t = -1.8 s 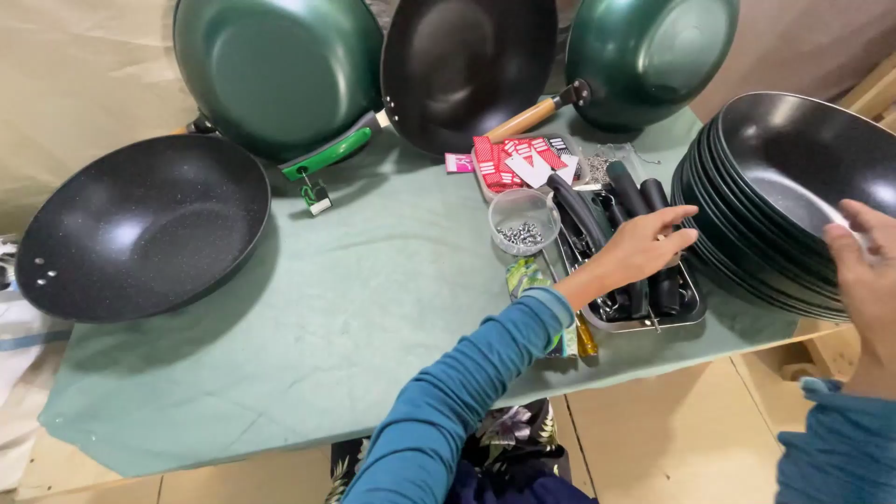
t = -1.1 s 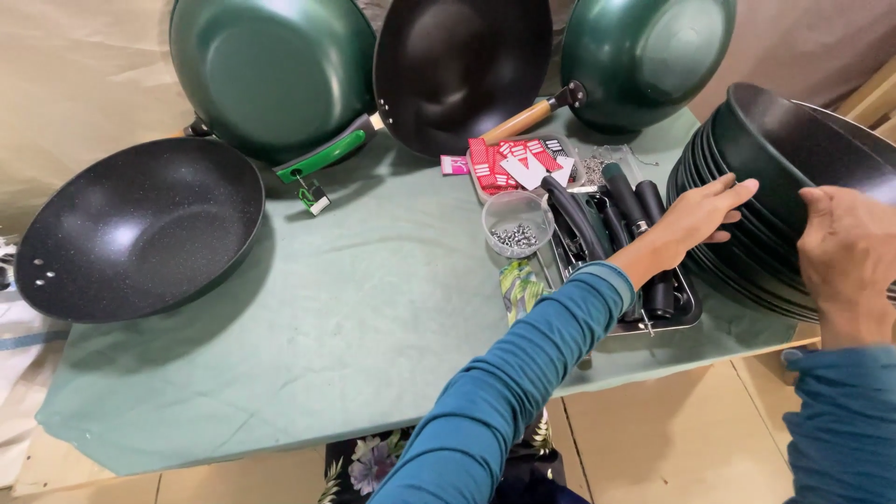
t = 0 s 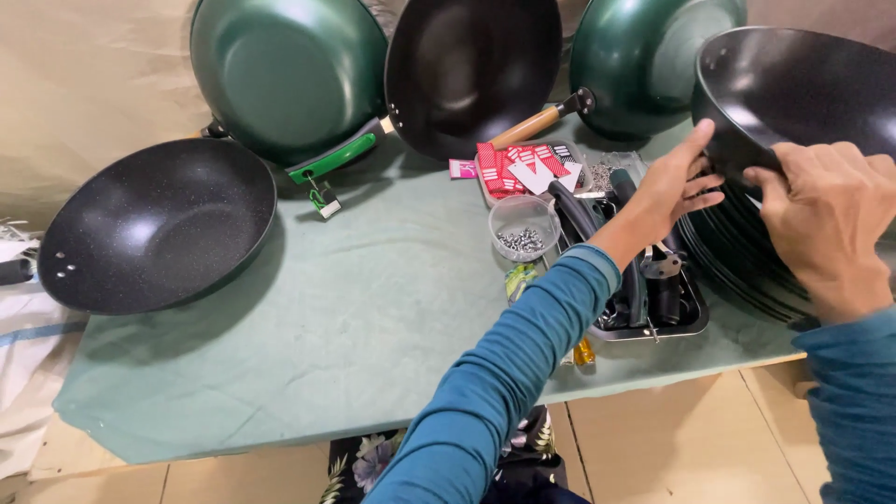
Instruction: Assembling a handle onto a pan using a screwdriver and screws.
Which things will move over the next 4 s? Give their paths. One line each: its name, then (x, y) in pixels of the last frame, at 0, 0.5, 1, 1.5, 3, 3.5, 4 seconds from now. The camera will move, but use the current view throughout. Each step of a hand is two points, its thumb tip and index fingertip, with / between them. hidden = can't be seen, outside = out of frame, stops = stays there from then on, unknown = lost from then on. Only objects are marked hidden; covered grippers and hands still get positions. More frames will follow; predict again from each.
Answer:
green wok with black interior: (798, 109) (651, 104) (449, 178) (433, 196) (296, 304) (303, 341) (305, 341)
left hand: (708, 125)/(718, 138) (528, 154)/(553, 173) (416, 278)/(423, 270) (419, 316)/(419, 315) (389, 430)/(379, 400) unknown
right hand: (756, 166)/(775, 168) (577, 204)/(585, 207) (438, 287)/(439, 283) (412, 314)/(422, 313) (304, 450)/(338, 454) outside/(363, 487) outside

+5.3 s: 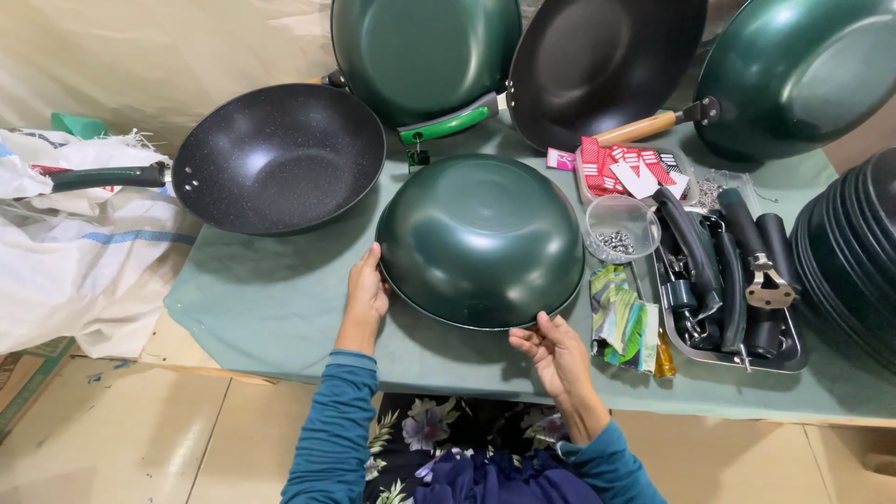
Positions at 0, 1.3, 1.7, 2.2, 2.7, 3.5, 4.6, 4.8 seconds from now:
green wok with black interior: (480, 241) (485, 222) (485, 225) (482, 233) (484, 233) (475, 229) stops
green patterned cloth: (622, 319) (609, 296) (510, 347) (489, 348) (496, 347) hidden hidden (494, 320)
black pan handle with metal bracket: (690, 248) (690, 248) (690, 248) (690, 248) (690, 248) (690, 248) (684, 200) (607, 193)
left hand: (379, 240)/(386, 242) (442, 298)/(443, 288) (445, 301)/(448, 295) (453, 318)/(460, 312) (467, 331)/(459, 313) (626, 277)/(638, 266) (658, 225)/(673, 207) (590, 193)/(601, 174)
right hand: (544, 318)/(536, 317) (608, 334)/(611, 305) (519, 361)/(537, 327) (498, 339)/(503, 323) (510, 329)/(514, 328) (643, 259)/(642, 251) (673, 234)/(693, 200) (602, 220)/(613, 183)

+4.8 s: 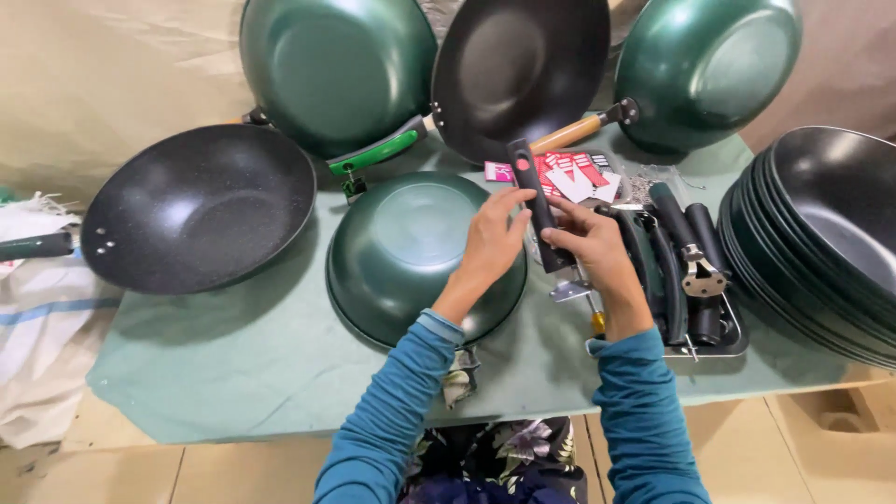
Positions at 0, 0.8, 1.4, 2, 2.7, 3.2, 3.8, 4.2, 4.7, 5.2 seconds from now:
black pan handle with metal bracket: (539, 210) (414, 221) (423, 213) stops
left hand: (525, 210)/(533, 190) (418, 216)/(420, 202) (559, 232)/(567, 229) (539, 221)/(529, 220) (532, 221)/(524, 214) (533, 216)/(527, 212) (550, 208)/(547, 206) (548, 213)/(546, 209) (538, 220)/(540, 214) (532, 229)/(532, 223)
right hand: (541, 235)/(547, 197) (416, 228)/(415, 203) (550, 218)/(548, 212) (552, 235)/(557, 233) (543, 236)/(551, 237) (553, 219)/(552, 220) (563, 201)/(561, 195) (576, 206)/(576, 195) (565, 222)/(566, 224) (546, 223)/(550, 226)

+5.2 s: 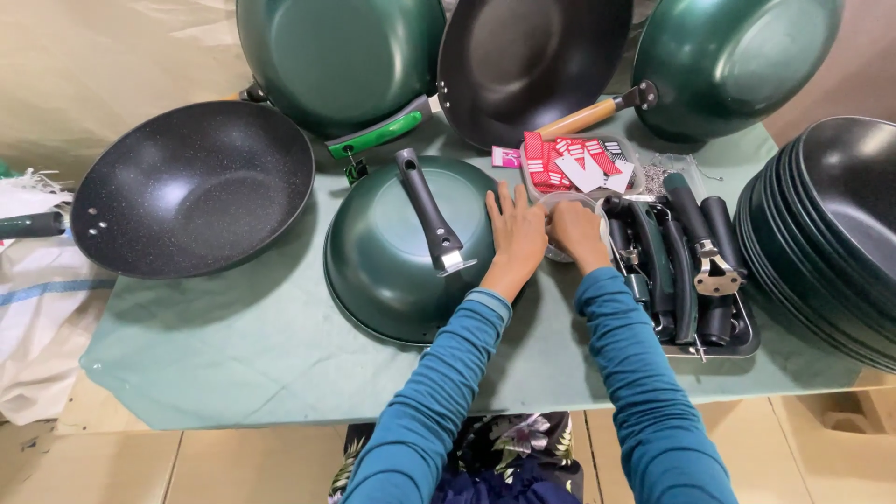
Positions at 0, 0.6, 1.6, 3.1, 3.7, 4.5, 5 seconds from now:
black pan handle with metal bracket: (428, 209) (428, 209) (492, 334) (499, 422) (460, 437) (459, 430) (460, 427)
left hand: (540, 226)/(540, 220) (587, 275)/(598, 267) (411, 363)/(418, 360) (437, 324)/(449, 335) (448, 334)/(447, 318) stops
right hand: (555, 219)/(559, 222) (555, 194)/(545, 188) (520, 318)/(500, 309) (491, 432)/(513, 417) (443, 447)/(464, 436) (444, 444)/(458, 429) (444, 442)/(458, 422)

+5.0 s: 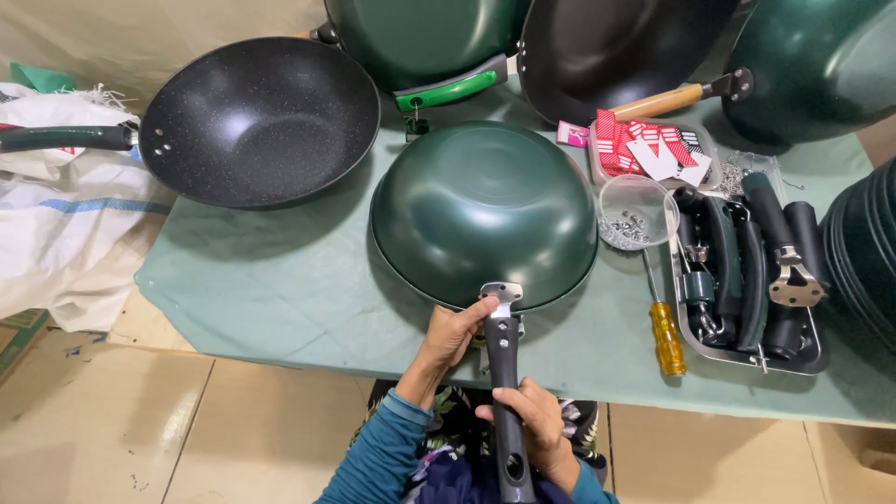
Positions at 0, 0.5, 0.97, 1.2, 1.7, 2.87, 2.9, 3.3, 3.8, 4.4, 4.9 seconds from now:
green wok with black interior: (483, 214) (483, 215) (483, 213) (484, 205) (486, 202) (481, 202) (481, 202) (482, 201) (479, 197) (482, 189) (483, 186)
black pan handle with metal bracket: (507, 392) (503, 393) (506, 388) (511, 379) (509, 377) (502, 377) (502, 377) (501, 374) (508, 371) (513, 362) (512, 358)
small silver screws: hidden hidden hidden hidden hidden (569, 306) (568, 307) (547, 305) hidden hidden hidden
left hand: (497, 300)/(503, 287) (497, 301)/(498, 281) (500, 294)/(496, 276) (502, 284)/(494, 263) (501, 283)/(493, 265) (506, 282)/(489, 250) (504, 282)/(488, 250) (499, 279)/(483, 249) (504, 268)/(485, 236) (507, 258)/(490, 231) (504, 257)/(488, 230)
right hand: (481, 407)/(498, 389) (477, 410)/(495, 391) (479, 405)/(498, 385) (483, 396)/(504, 373) (485, 387)/(505, 362) (578, 303)/(568, 287) (577, 304)/(567, 289) (568, 294)/(546, 291) (531, 290)/(531, 284) (508, 266)/(504, 250) (512, 264)/(511, 250)

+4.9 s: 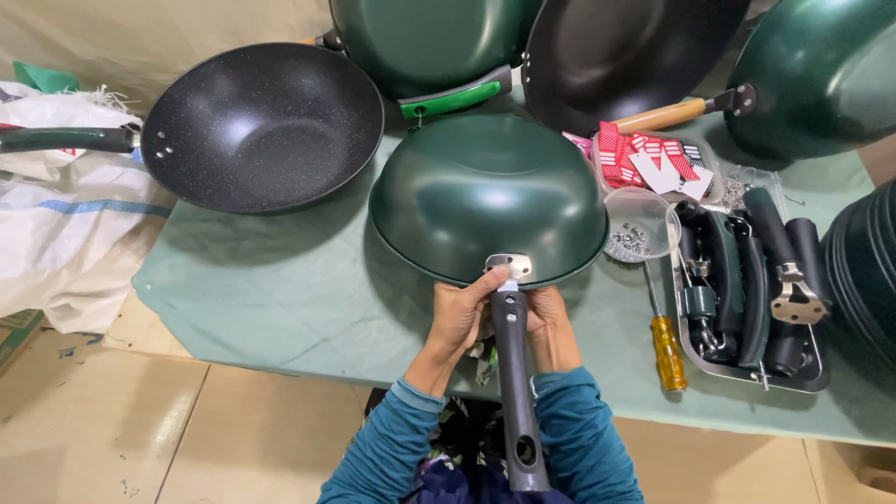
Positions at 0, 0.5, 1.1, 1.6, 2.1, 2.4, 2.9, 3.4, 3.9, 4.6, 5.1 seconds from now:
left hand: (509, 271)/(492, 244) (507, 270)/(488, 241) (498, 272)/(482, 250) (491, 276)/(483, 266) (509, 276)/(499, 270) (515, 277)/(503, 267) (507, 281)/(497, 269) (510, 280)/(500, 268) (511, 277)/(502, 267) (513, 278)/(505, 270) (516, 271)/(511, 272)
right hand: (515, 277)/(514, 262) (510, 270)/(512, 257) (511, 274)/(516, 268) (514, 291)/(519, 282) (519, 293)/(522, 278) (559, 282)/(557, 281) (603, 305)/(583, 275) (533, 269)/(521, 253) (521, 272)/(502, 270) (523, 265)/(505, 264) (512, 273)/(504, 265)

